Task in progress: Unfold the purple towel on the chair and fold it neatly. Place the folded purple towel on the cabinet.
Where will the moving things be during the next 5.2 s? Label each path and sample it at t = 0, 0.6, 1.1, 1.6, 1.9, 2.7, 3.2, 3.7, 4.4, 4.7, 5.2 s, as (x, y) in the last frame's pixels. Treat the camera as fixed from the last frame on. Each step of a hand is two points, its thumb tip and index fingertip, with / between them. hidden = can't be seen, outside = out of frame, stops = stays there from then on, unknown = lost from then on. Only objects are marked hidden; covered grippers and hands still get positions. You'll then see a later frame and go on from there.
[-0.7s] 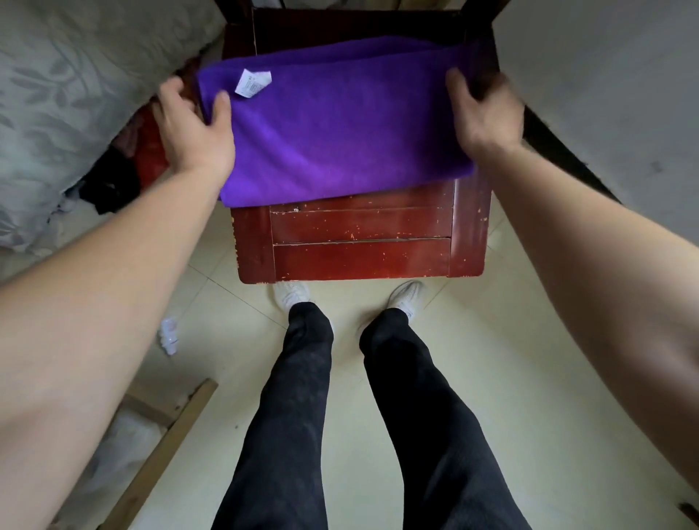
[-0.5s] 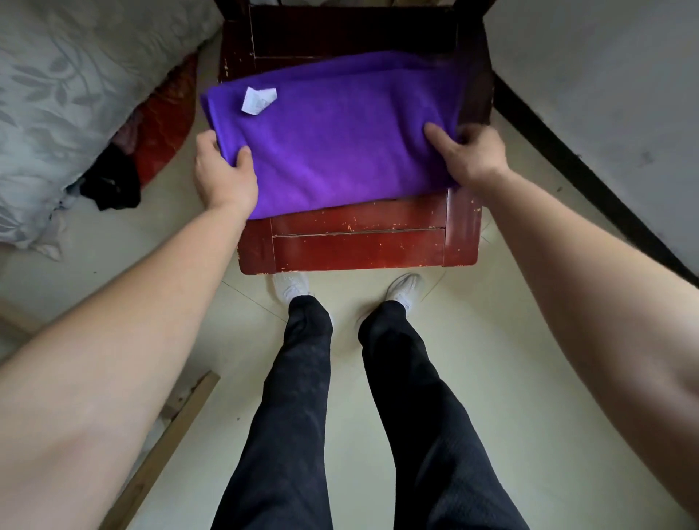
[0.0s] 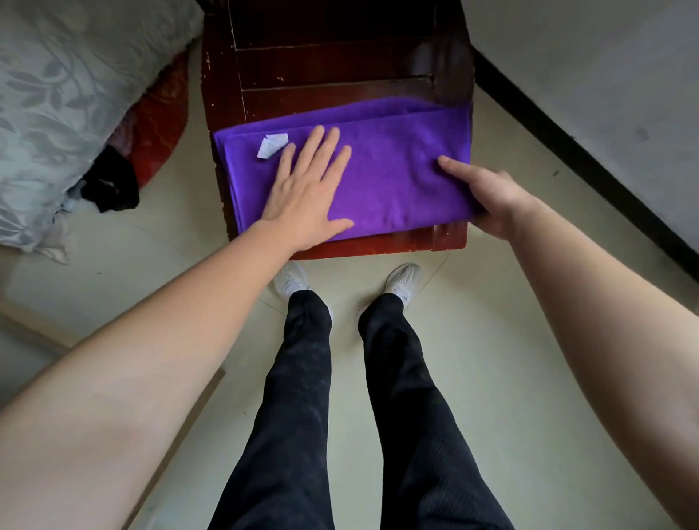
purple towel: (352, 173) (357, 160) (303, 157) (293, 175) (296, 176) hidden hidden outside outside outside outside
left hand: (352, 223)/(342, 145) (328, 173)/(310, 114) (197, 165)/(205, 163) (245, 175)/(245, 176) (259, 184)/(255, 173) unknown
right hand: (433, 165)/(435, 175) (450, 137)/(444, 144) (267, 209)/(277, 163) (348, 160)/(364, 138) (335, 169)/(345, 146) unknown

